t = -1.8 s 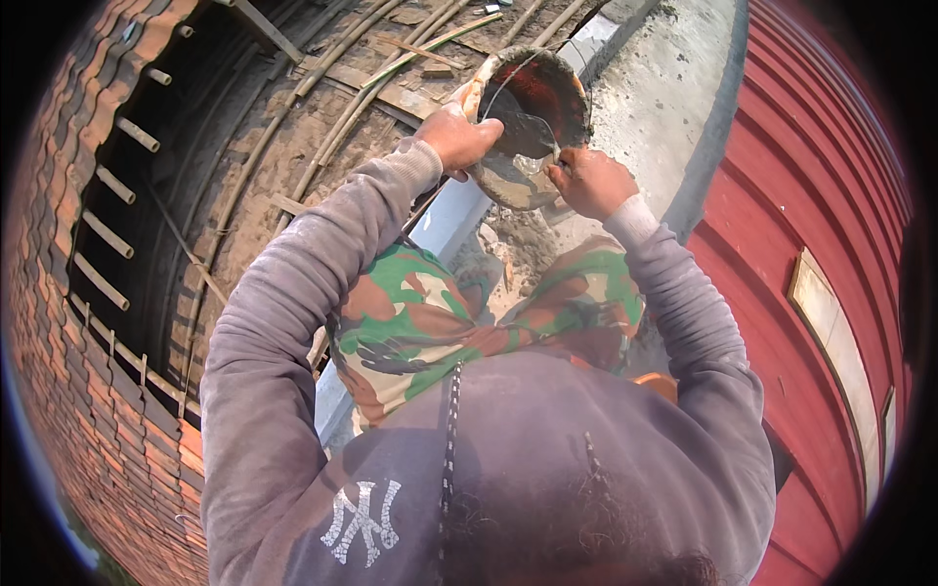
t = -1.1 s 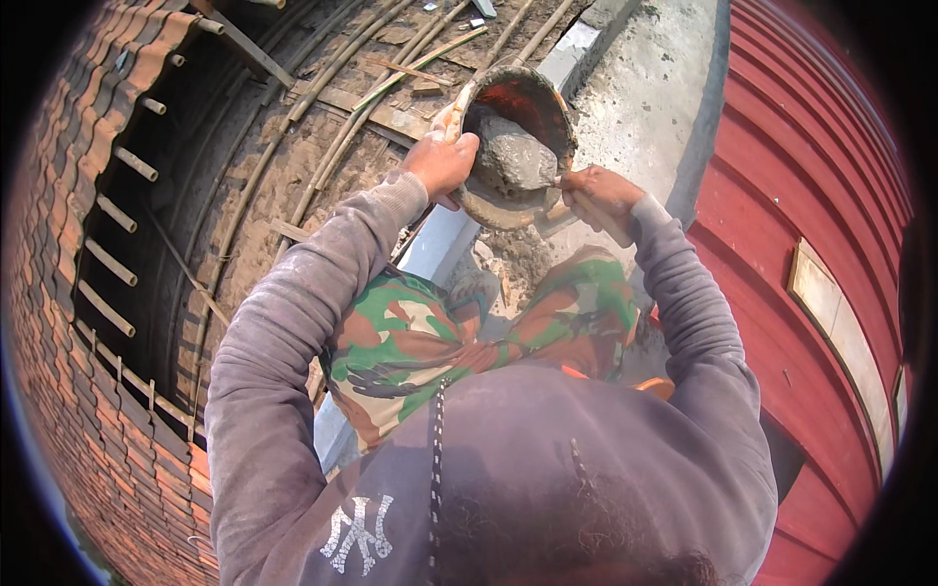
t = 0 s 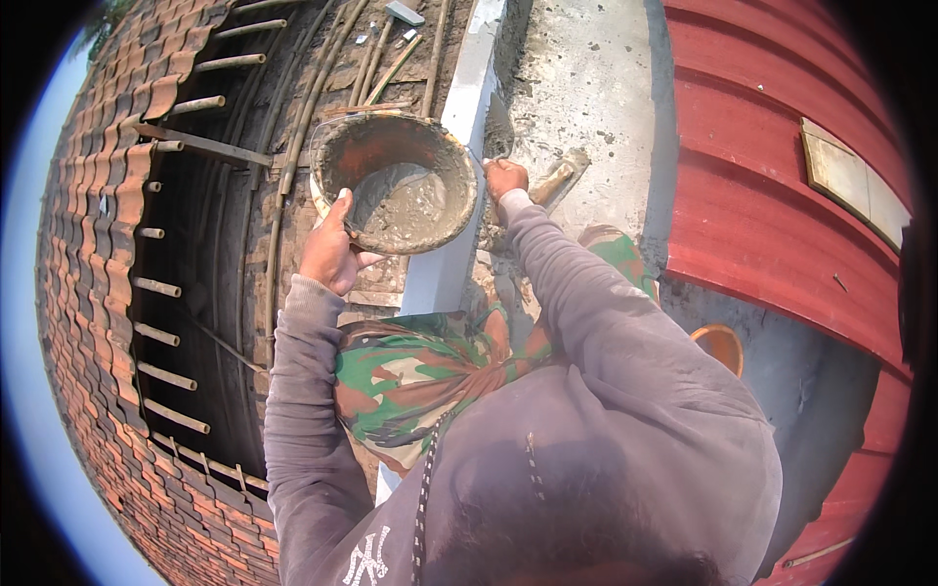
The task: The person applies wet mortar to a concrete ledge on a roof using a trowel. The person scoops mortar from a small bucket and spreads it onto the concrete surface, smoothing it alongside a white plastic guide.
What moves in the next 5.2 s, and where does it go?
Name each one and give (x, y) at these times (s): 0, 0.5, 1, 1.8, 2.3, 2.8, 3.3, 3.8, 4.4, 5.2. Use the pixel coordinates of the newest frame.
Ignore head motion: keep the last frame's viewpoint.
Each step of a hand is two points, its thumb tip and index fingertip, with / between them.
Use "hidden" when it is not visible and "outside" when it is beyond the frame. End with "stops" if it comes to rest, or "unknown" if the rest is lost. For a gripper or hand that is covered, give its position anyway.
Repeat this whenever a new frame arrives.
wooden-handled steel trowel: (495, 135) (463, 154) (437, 182) (493, 118) (459, 155) (430, 184) (644, 48) (524, 108) (430, 192) (549, 118)
left hand: (347, 189)/(365, 189) (362, 197)/(381, 202) (358, 200)/(374, 201) (347, 201)/(365, 197) (366, 199)/(383, 203) (361, 199)/(372, 200) (350, 204)/(368, 203) (349, 203)/(372, 203) (366, 203)/(381, 204) (339, 211)/(354, 208)
right hand: (492, 157)/(494, 166) (496, 163)/(515, 171) (469, 188)/(482, 211) (486, 142)/(497, 141) (489, 172)/(508, 174) (469, 194)/(478, 216) (619, 66)/(615, 66) (528, 159)/(524, 161) (472, 195)/(491, 211) (533, 152)/(547, 148)

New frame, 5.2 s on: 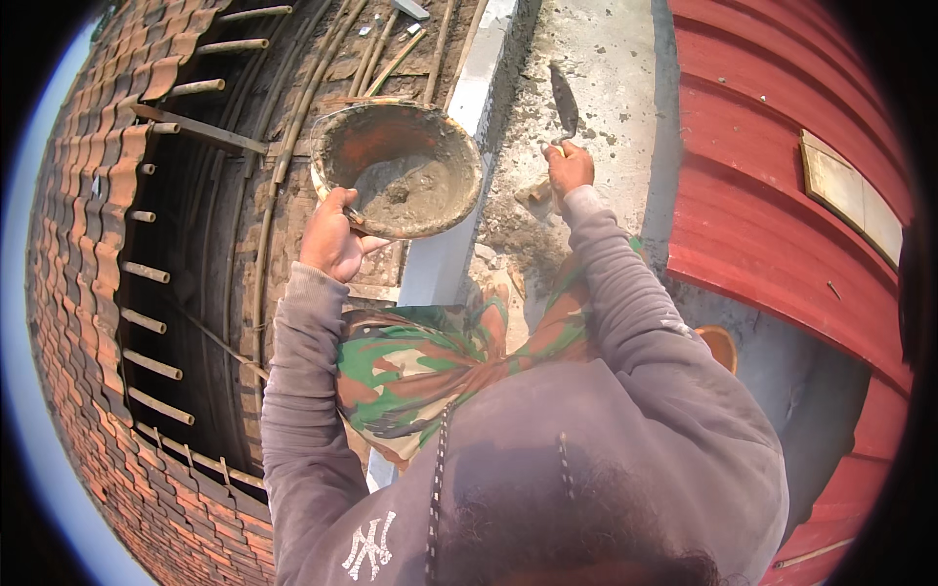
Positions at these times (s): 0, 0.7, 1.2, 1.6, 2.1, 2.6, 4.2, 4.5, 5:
small orange mortar bucket: (397, 168) (428, 174) (408, 169) (393, 173) (401, 172) (428, 177) (419, 173) (400, 168) (406, 196)
wooden-handled steel trowel: (566, 114) (466, 166) (454, 160) (611, 100) (552, 121) (462, 197) (485, 152) (459, 167) (464, 144)
left hand: (350, 189)/(366, 187) (401, 196)/(399, 186) (366, 186)/(380, 192) (348, 195)/(364, 194) (359, 190)/(373, 189) (409, 199)/(405, 196) (397, 217)/(362, 187) (395, 212)/(357, 167) (368, 262)/(368, 249)
right hand: (548, 147)/(561, 144) (490, 180)/(513, 180) (492, 179)/(500, 197) (594, 129)/(586, 136) (540, 169)/(534, 180) (480, 201)/(503, 211) (528, 181)/(534, 171) (495, 186)/(504, 180) (518, 156)/(529, 186)

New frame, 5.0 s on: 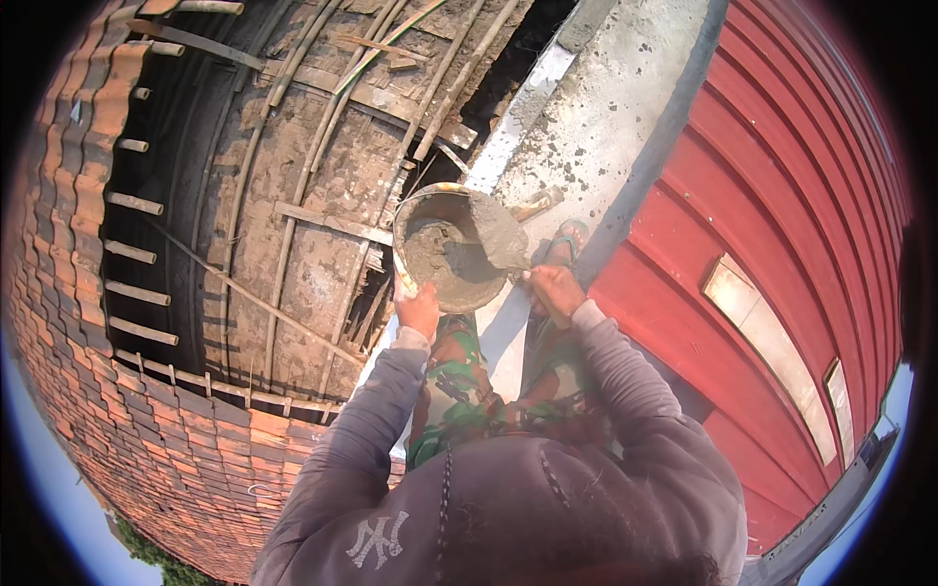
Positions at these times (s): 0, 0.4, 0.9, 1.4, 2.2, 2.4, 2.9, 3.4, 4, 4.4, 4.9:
small orange mortar bucket: (454, 248) (456, 259) (527, 240) (547, 172) (535, 111) (525, 135) (495, 239) (507, 280) (523, 225) (534, 163) (516, 184)
wooden-handled steel trowel: (504, 246) (564, 100) (556, 107) (590, 123) (540, 144) (534, 153) (559, 73) (566, 100) (586, 65) (550, 150) (549, 160)
left hand: (428, 288)/(424, 274) (450, 301)/(426, 290) (524, 283)/(498, 273) (543, 210)/(515, 193) (530, 163)/(495, 120) (513, 183)/(475, 161) (501, 274)/(477, 273) (509, 311)/(489, 313) (522, 259)/(502, 249) (546, 201)/(510, 181) (515, 218)/(484, 211)
right hand: (530, 272)/(529, 287) (548, 125)/(549, 125) (570, 126)/(572, 127) (631, 143)/(627, 139) (572, 148)/(573, 152) (576, 158)/(583, 164) (587, 71)/(587, 65) (593, 108)/(599, 110) (605, 80)/(611, 84) (582, 171)/(583, 166) (586, 176)/(582, 180)

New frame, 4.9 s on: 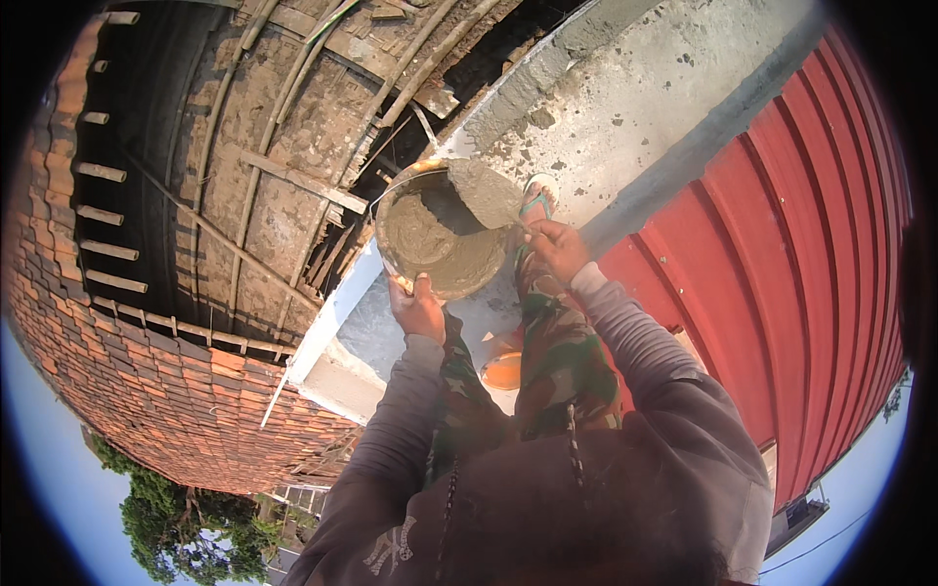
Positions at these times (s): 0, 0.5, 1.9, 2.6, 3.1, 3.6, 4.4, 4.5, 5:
small orange mortar bucket: (443, 230) (434, 281) (441, 270) (447, 266) (466, 223) (449, 217) (411, 276) (420, 266) (473, 226)
wooden-handled steel trowel: (492, 204) (584, 99) (567, 129) (602, 98) (506, 201) (499, 219) (541, 145) (536, 179) (480, 250)
left hand: (426, 278)/(400, 257) (419, 318)/(396, 300) (423, 312)/(406, 295) (430, 308)/(412, 289) (455, 276)/(426, 239) (420, 269)/(393, 241) (393, 317)/(377, 302) (400, 307)/(383, 292) (455, 278)/(431, 240)
right hand: (530, 236)/(527, 235) (576, 134)/(582, 131) (567, 163)/(574, 157) (602, 133)/(606, 132) (526, 252)/(533, 243) (524, 252)/(531, 264) (511, 179)/(514, 181) (521, 226)/(523, 224) (497, 265)/(509, 273)

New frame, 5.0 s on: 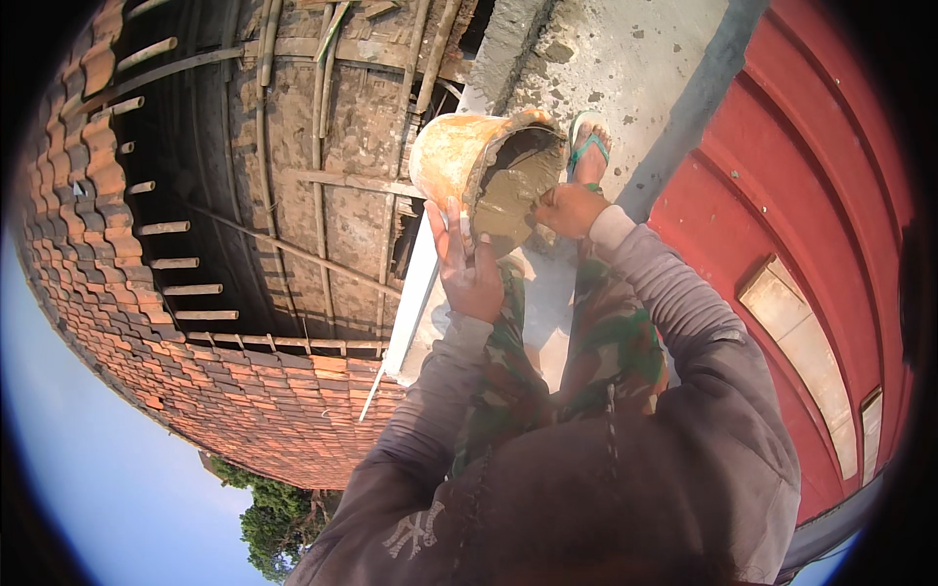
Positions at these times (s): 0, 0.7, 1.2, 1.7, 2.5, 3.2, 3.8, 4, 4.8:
small orange mortar bucket: (487, 176) (416, 250) (422, 253) (395, 297) (281, 498) (293, 560) (387, 287) (400, 280) (408, 322)
wooden-handled steel trowel: (520, 202) (645, 95) (540, 171) (422, 390) (346, 534) (361, 517) (425, 313) (461, 243) (496, 150)
left hand: (482, 236)/(446, 202) (401, 291)/(403, 282) (415, 283)/(421, 274) (399, 345)/(403, 334) (348, 493)/(325, 475) (354, 543)/(268, 536) (399, 345)/(386, 332) (416, 342)/(404, 328) (421, 369)/(410, 360)
right hand: (542, 215)/(559, 221) (605, 123)/(598, 117) (525, 216)/(531, 212) (439, 396)/(436, 394) (433, 563)/(403, 556) (414, 555)/(443, 525) (461, 359)/(463, 345) (473, 297)/(471, 283) (501, 188)/(516, 178)

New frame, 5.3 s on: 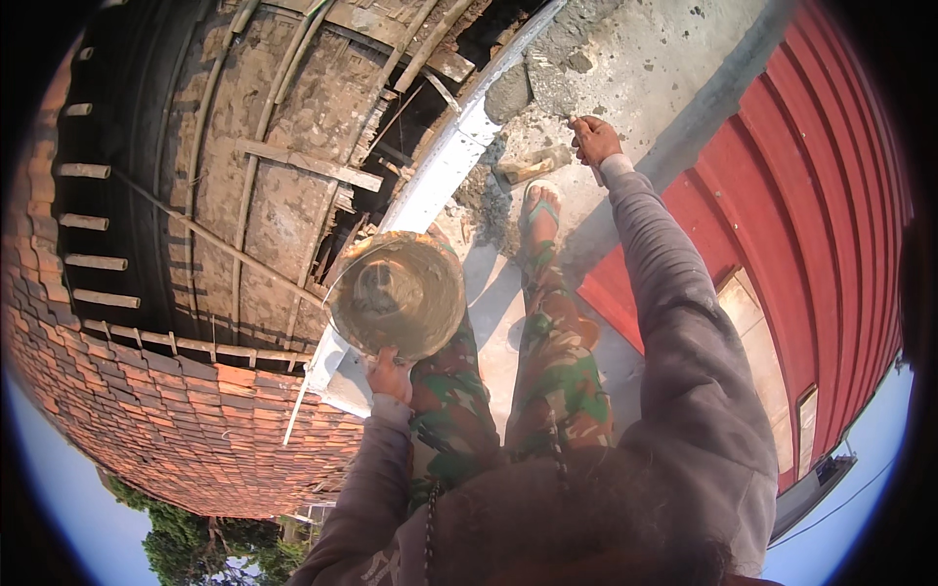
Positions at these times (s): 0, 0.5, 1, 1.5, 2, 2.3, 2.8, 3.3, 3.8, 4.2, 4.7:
small orange mortar bucket: (396, 296) (398, 294) (402, 294) (401, 295) (405, 294) (401, 297) (402, 286) (351, 315) hidden (399, 545) (359, 278)
wooden-handled steel trowel: (557, 98) (530, 126) (577, 116) (526, 129) (498, 162) (500, 154) (567, 118) (413, 262) outside (399, 516) (514, 203)
left hand: (413, 361)/(399, 349) (411, 356)/(397, 346) (409, 358)/(399, 349) (411, 361)/(399, 350) (417, 358)/(407, 348) (408, 356)/(397, 344) (403, 340)/(393, 327) (351, 392)/(281, 346) unknown
right hand: (571, 123)/(571, 132) (546, 161)/(556, 157) (561, 139)/(557, 142) (502, 161)/(509, 154) (472, 203)/(486, 197) (487, 198)/(498, 190) (569, 164)/(573, 155) (494, 373)/(491, 308) outside (496, 541)/(459, 491) (528, 293)/(518, 250)

